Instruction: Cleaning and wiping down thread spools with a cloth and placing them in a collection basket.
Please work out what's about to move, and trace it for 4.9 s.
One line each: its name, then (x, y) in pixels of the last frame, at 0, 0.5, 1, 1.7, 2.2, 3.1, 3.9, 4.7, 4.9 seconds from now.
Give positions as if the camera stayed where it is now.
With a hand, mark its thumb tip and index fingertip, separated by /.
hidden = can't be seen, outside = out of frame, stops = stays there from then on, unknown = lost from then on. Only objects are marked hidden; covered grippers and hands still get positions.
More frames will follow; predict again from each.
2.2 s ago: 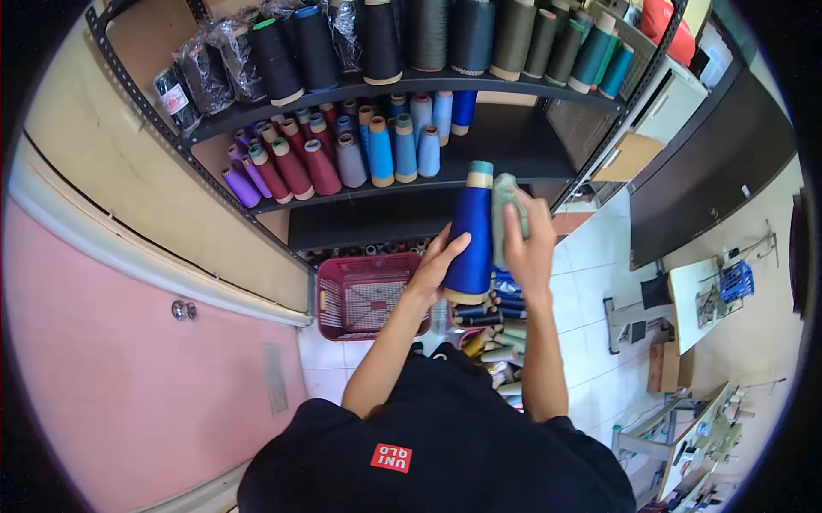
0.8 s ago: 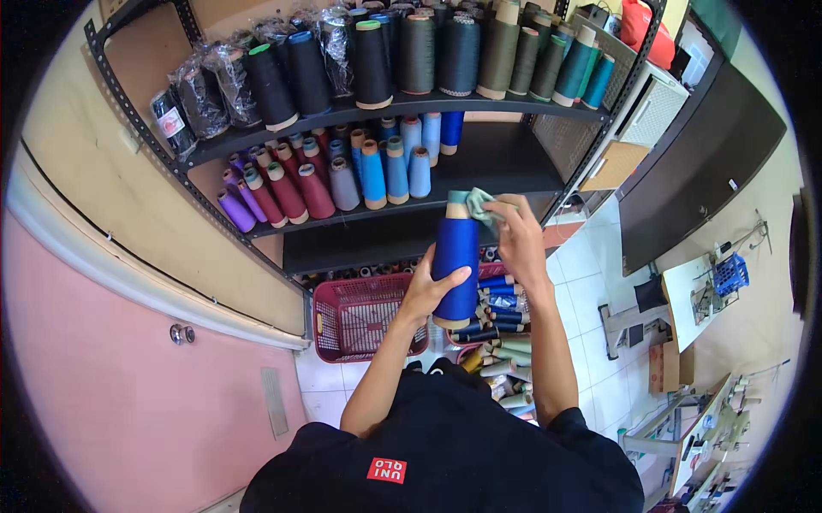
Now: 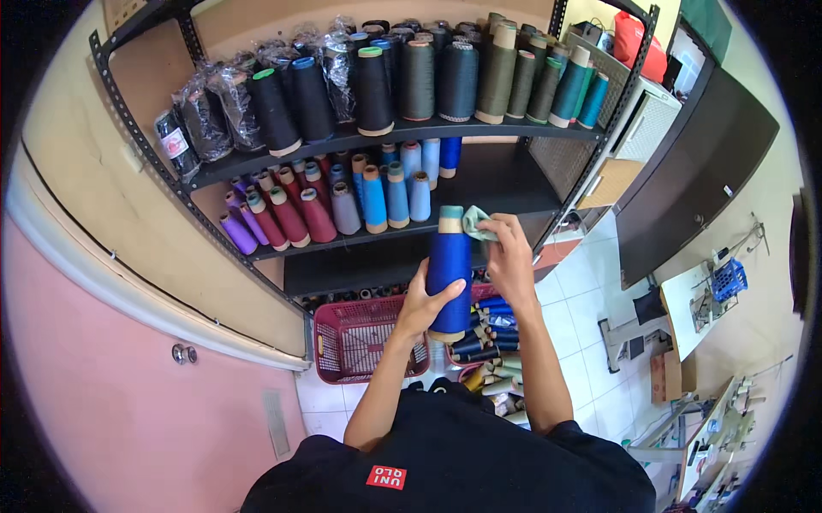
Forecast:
dark blue thread cone with green tip: (448, 276) (437, 263) (436, 273) (434, 275) (443, 277) (444, 284) (443, 286) (447, 277) (448, 280)
light green cloth: (478, 223) (476, 213) (463, 227) (469, 261) (480, 277) (477, 280) (465, 269) (461, 278) (468, 302)
left hand: (463, 282)/(446, 257) (453, 279)/(431, 242) (450, 287)/(431, 254) (423, 271)/(434, 267) (432, 273)/(442, 273) (434, 281)/(443, 282) (431, 283)/(443, 282) (431, 276)/(449, 279) (434, 277)/(450, 282)
right hand: (495, 240)/(482, 224) (493, 235)/(484, 216) (474, 241)/(466, 222) (475, 258)/(468, 234) (480, 266)/(482, 254) (476, 272)/(475, 256) (468, 260)/(466, 243) (485, 303)/(455, 276) (488, 320)/(462, 301)

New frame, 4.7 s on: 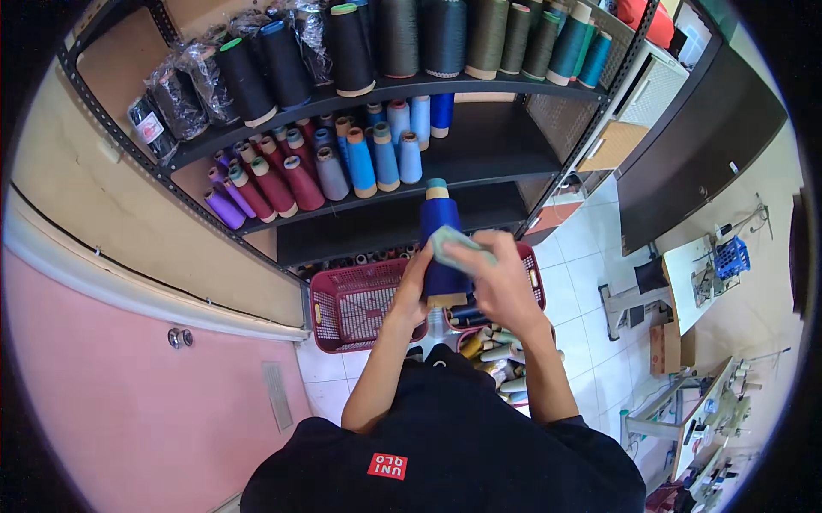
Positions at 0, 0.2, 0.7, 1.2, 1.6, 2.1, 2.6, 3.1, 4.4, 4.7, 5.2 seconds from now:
dark blue thread cone with green tip: (442, 244) (442, 247) (438, 245) (429, 250) (432, 254) (425, 251) (427, 253) (432, 257) (447, 271) (452, 278) (453, 270)
light green cloth: (455, 246) (463, 271) (474, 290) (472, 288) (457, 264) (459, 265) (459, 260) (465, 254) (473, 235) (456, 223) (470, 230)
left hand: (424, 243)/(444, 245) (427, 244)/(446, 249) (426, 242)/(446, 246) (419, 247)/(438, 247) (422, 251)/(432, 250) (413, 246)/(426, 245) (414, 243)/(432, 246) (415, 243)/(434, 245) (448, 265)/(449, 249) (465, 278)/(455, 248) (468, 280)/(447, 243)
right hand: (482, 273)/(448, 245) (485, 291)/(457, 271) (482, 306)/(468, 294) (483, 306)/(475, 290) (473, 278)/(463, 259) (461, 263)/(462, 247) (462, 254)/(464, 240) (468, 242)/(470, 230) (479, 237)/(474, 217) (486, 244)/(460, 222) (490, 249)/(475, 230)

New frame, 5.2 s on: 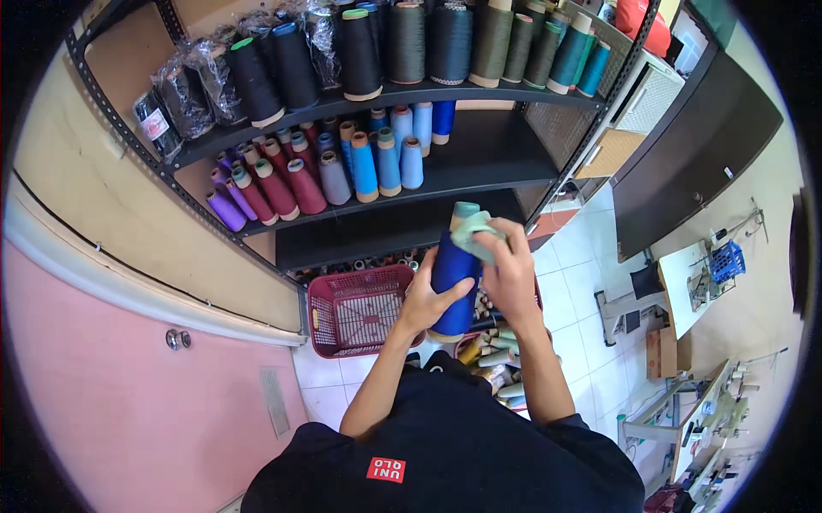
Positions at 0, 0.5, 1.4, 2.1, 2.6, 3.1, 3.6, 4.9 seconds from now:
dark blue thread cone with green tip: (456, 273) (449, 260) (452, 245) (443, 251) (450, 257) (446, 269) (449, 269) (445, 256)
light green cloth: (474, 233) (456, 222) (481, 205) (482, 203) (479, 185) (450, 239) (468, 265) (484, 265)
left hand: (470, 283)/(449, 247) (467, 279)/(430, 233) (461, 274)/(430, 222) (463, 266)/(433, 229) (464, 278)/(437, 236) (463, 273)/(442, 238) (446, 261)/(453, 252) (423, 247)/(446, 253)
right hand: (493, 252)/(479, 233) (483, 245)/(465, 224) (483, 204)/(466, 199) (501, 220)/(486, 201) (507, 206)/(484, 185) (477, 255)/(456, 234) (472, 269)/(472, 247) (487, 258)/(487, 247)

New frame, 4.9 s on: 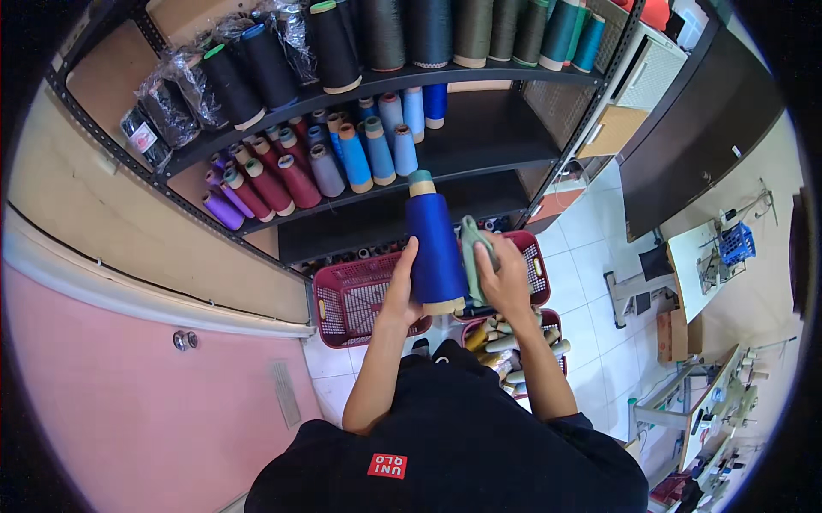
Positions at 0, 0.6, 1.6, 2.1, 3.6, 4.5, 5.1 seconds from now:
dark blue thread cone with green tip: (434, 245) (433, 243) (423, 236) (440, 240) (432, 142) (432, 122) hidden
light green cloth: (474, 253) (475, 252) (455, 247) (457, 238) (452, 154) (448, 136) (450, 158)
left hand: (410, 237)/(436, 241) (411, 235)/(437, 239) (401, 238)/(427, 238) (427, 244)/(440, 242) (446, 145)/(419, 133) (444, 146)/(421, 129) (439, 140)/(429, 122)
right hand: (476, 246)/(477, 233) (475, 249)/(479, 234) (459, 241)/(461, 227) (461, 234)/(464, 220) (454, 141)/(454, 129) (446, 131)/(449, 116) (451, 132)/(448, 118)

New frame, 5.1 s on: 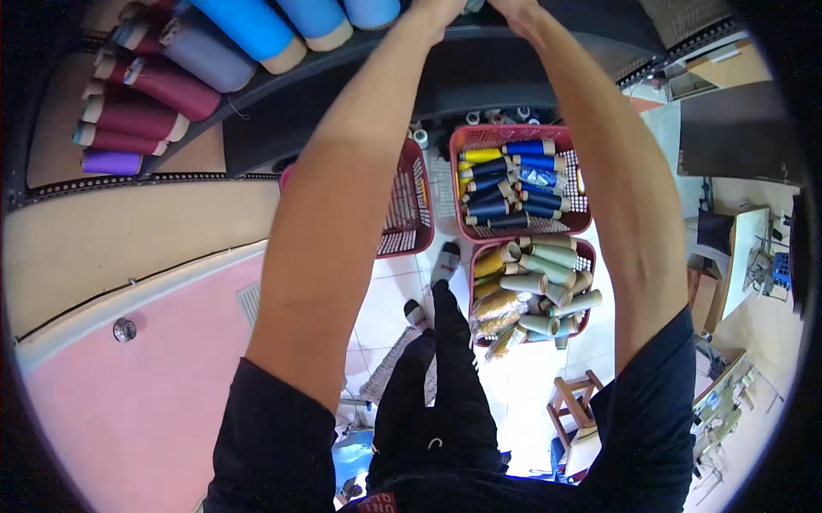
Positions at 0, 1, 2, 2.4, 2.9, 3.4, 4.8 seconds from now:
light green cloth: (473, 5) hidden (556, 210) (538, 205) (544, 186) (550, 168) (606, 359)
bright blue thread cone with beige core: (528, 147) (528, 147) (528, 147) (528, 147) (528, 147) (528, 147) (645, 237)
left hand: outside outside (506, 171)/(502, 165) (485, 162)/(479, 171) (495, 140)/(485, 143) (498, 139)/(503, 147) (520, 225)/(478, 92)

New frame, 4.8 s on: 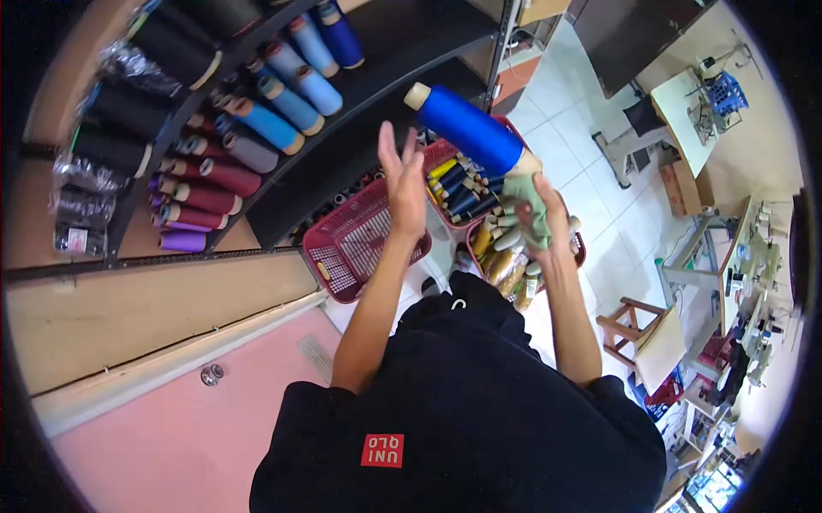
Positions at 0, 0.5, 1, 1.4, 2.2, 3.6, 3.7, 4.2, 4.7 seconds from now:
light green cloth: (527, 205) (514, 242) (369, 133) (439, 127) (416, 153) (380, 141) (379, 130) (356, 125) (364, 98)
bright blue thread cone with beige core: (471, 131) (393, 182) (405, 174) (393, 162) (396, 167) (368, 163) (356, 164) (344, 156) (358, 137)
left hand: (414, 154)/(384, 122) (362, 177)/(390, 172) (357, 156)/(408, 143) (344, 155)/(401, 143) (355, 168)/(392, 145) (345, 161)/(363, 147) (342, 162)/(356, 151) (317, 155)/(348, 146) (337, 133)/(360, 128)
right hand: (537, 174)/(523, 181) (512, 233)/(511, 204) (397, 163)/(359, 144) (432, 113)/(424, 87) (416, 135)/(404, 112) (381, 131)/(371, 114) (374, 121)/(368, 104) (352, 119)/(346, 100) (362, 86)/(353, 72)

